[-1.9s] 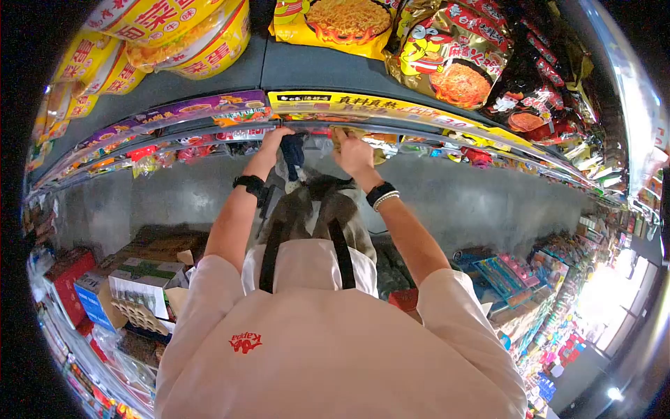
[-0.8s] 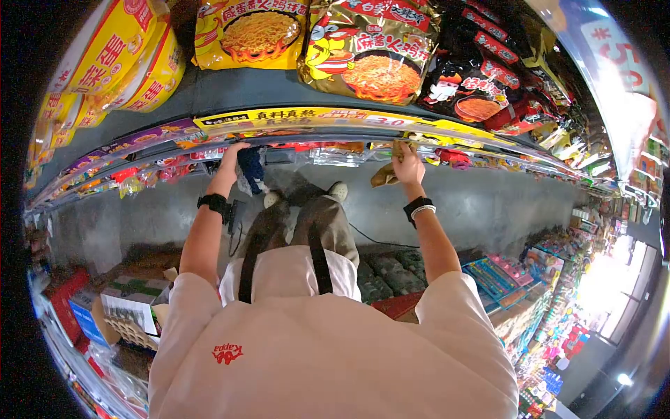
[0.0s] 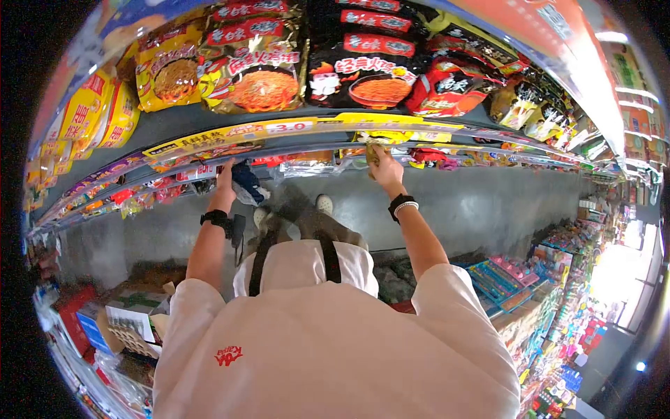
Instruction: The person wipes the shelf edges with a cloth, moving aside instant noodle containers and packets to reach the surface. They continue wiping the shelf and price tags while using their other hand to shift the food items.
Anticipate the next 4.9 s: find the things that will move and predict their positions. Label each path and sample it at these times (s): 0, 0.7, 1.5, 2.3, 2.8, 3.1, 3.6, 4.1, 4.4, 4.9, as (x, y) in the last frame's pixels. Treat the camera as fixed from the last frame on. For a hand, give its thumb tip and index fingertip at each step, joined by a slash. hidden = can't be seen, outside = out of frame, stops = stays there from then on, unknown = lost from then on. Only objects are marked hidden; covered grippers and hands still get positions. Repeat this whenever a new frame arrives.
olive-yellow cloth: (372, 157) (373, 159) (396, 176) (389, 173) (390, 164) (385, 164) (385, 163) (384, 163) (388, 159) (381, 162)
navy and gray fuzzy cloth: (246, 181) (281, 175) (339, 175) (355, 173) stops
left hand: (234, 159)/(230, 163) (277, 164)/(267, 160) (340, 146)/(318, 147) (360, 145)/(339, 147) (353, 147)/(343, 148) (351, 149)/(346, 149) (353, 148)/(351, 148) (359, 148)/(348, 149) (353, 148)/(342, 148) (360, 147)/(351, 145)
right hand: (371, 163)/(375, 144) (373, 171)/(377, 149) (398, 169)/(408, 148) (391, 174)/(400, 145) (389, 162)/(398, 150) (386, 160)/(397, 150) (388, 159)/(395, 147) (384, 164)/(388, 148) (390, 160)/(396, 148) (382, 165)/(384, 148)

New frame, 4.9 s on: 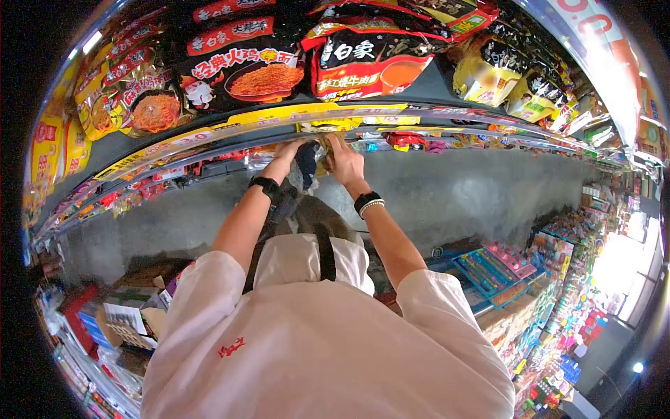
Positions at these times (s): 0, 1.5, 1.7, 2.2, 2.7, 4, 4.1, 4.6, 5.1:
olive-yellow cloth: (328, 153) (345, 155) (334, 149) (251, 148) (226, 149) (91, 168) (92, 172) (77, 224) (102, 262)
navy and gray fuzzy cloth: (306, 161) (240, 198) (218, 221) (217, 222) (187, 218) (81, 174) (81, 175) (83, 175) (80, 259)
left hand: (308, 137)/(302, 135) (241, 178)/(243, 177) (214, 202)/(214, 198) (209, 208)/(209, 205) (177, 200)/(182, 203) (82, 161)/(80, 160) (81, 162)/(80, 160) (80, 164)/(79, 163) (82, 261)/(81, 241)
right hand: (330, 156)/(330, 137) (353, 152)/(362, 134) (336, 156)/(344, 139) (256, 147)/(257, 126) (223, 155)/(225, 138) (93, 178)/(86, 161) (94, 173)/(90, 160) (78, 217)/(78, 203) (100, 231)/(108, 243)

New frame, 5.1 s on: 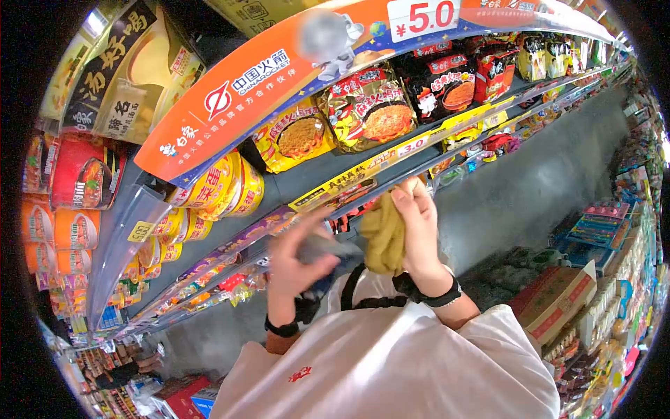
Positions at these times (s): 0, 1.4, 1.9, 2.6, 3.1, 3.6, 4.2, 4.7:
olive-yellow cloth: (383, 234) (448, 132) (326, 189) (364, 181) (408, 154) (429, 152) (535, 87) (500, 20)
navy and gray fuzzy cloth: (325, 255) (321, 235) (314, 238) (323, 237) (322, 237) (329, 234) (342, 227) (367, 250)
left hand: (335, 252)/(327, 233) (309, 197)/(307, 192) (306, 196)/(304, 194) (308, 196)/(305, 194) (309, 196)/(305, 194) (311, 197)/(305, 191) (304, 208)/(295, 195) (322, 234)/(329, 227)
right hand: (394, 191)/(405, 200) (446, 134)/(468, 128) (323, 205)/(329, 184) (358, 190)/(364, 177) (414, 159)/(413, 149) (433, 154)/(442, 144) (530, 94)/(541, 80) (495, 37)/(489, 11)

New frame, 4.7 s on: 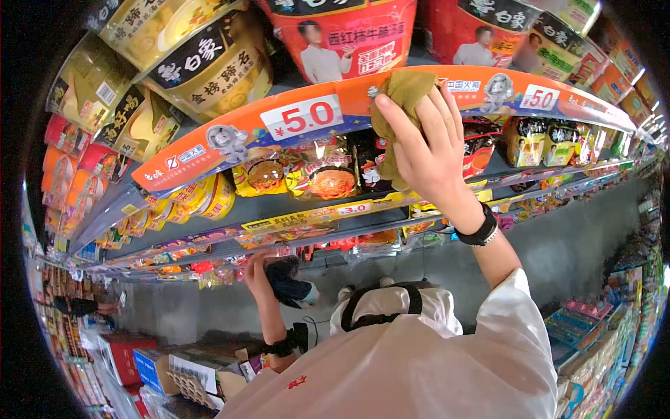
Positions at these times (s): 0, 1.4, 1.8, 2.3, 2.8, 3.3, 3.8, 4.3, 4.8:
olive-yellow cloth: (403, 110) (295, 130) (243, 153) (168, 169) (226, 182) (159, 179) (177, 188) (269, 162) (170, 184)
navy and gray fuzzy cloth: (288, 282) (329, 295) (289, 296) (254, 290) (232, 283) (226, 283) (228, 276) (223, 271) (221, 274)
left hand: (255, 257)/(264, 253) (310, 265)/(320, 262) (276, 265)/(285, 265) (244, 259)/(252, 258) (226, 254)/(233, 253) (219, 255)/(226, 254) (223, 245)/(231, 247) (219, 240)/(227, 240) (213, 244)/(220, 245)
right hand: (398, 129)/(380, 103) (305, 142)/(298, 119) (255, 147)/(241, 124) (172, 182)/(149, 167) (242, 163)/(208, 133) (160, 189)/(141, 177) (182, 176)/(171, 166) (282, 142)/(257, 112) (174, 182)/(158, 173)

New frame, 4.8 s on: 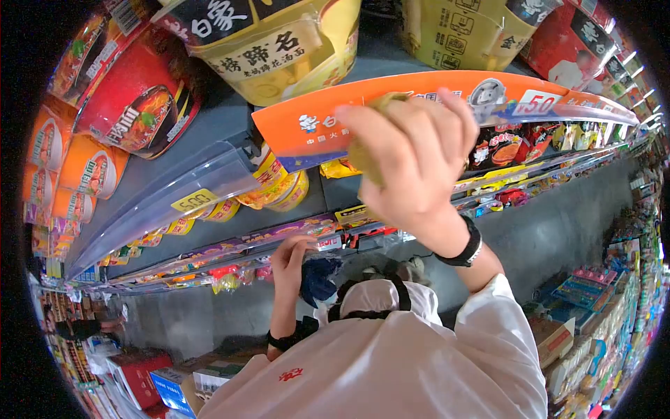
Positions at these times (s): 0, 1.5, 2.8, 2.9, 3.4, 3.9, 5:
olive-yellow cloth: (372, 141) (355, 162) (469, 121) (469, 116) (476, 152) (492, 175) (552, 146)
navy and gray fuzzy cloth: (319, 279) (311, 291) (331, 268) (356, 258) (367, 160) (407, 130) (419, 140)
left hand: (301, 242)/(311, 242) (281, 263)/(291, 261) (322, 253)/(304, 233) (365, 266)/(338, 229) (358, 156)/(328, 115) (399, 127)/(421, 83) (397, 121)/(408, 86)
right hand: (363, 139)/(351, 117) (381, 163)/(380, 102) (455, 143)/(454, 107) (447, 142)/(447, 106) (474, 140)/(477, 96) (501, 138)/(521, 91) (549, 136)/(562, 90)

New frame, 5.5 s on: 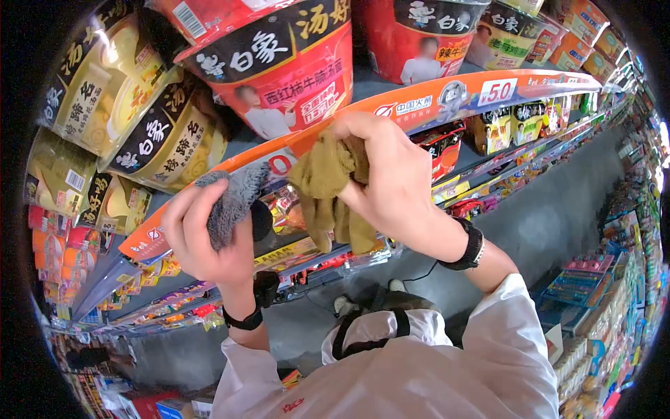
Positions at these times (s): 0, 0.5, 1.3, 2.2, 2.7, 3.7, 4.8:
olive-yellow cloth: (330, 183) (407, 157) (507, 108) (550, 93) (496, 125) (547, 104) (564, 109)
navy and gray fuzzy cloth: (236, 202) (233, 199) (242, 197) (239, 201) (239, 200) (267, 203) (272, 188)
left hand: (232, 198)/(216, 181) (215, 188)/(201, 177) (215, 182)/(202, 169) (206, 182)/(193, 175) (210, 179)/(195, 170) (250, 173)/(238, 152) (266, 150)/(246, 138)
right hand: (331, 170)/(340, 123) (410, 142)/(411, 94) (498, 106)/(515, 79) (544, 94)/(557, 74) (504, 104)/(515, 75) (551, 89)/(558, 73) (573, 89)/(578, 75)

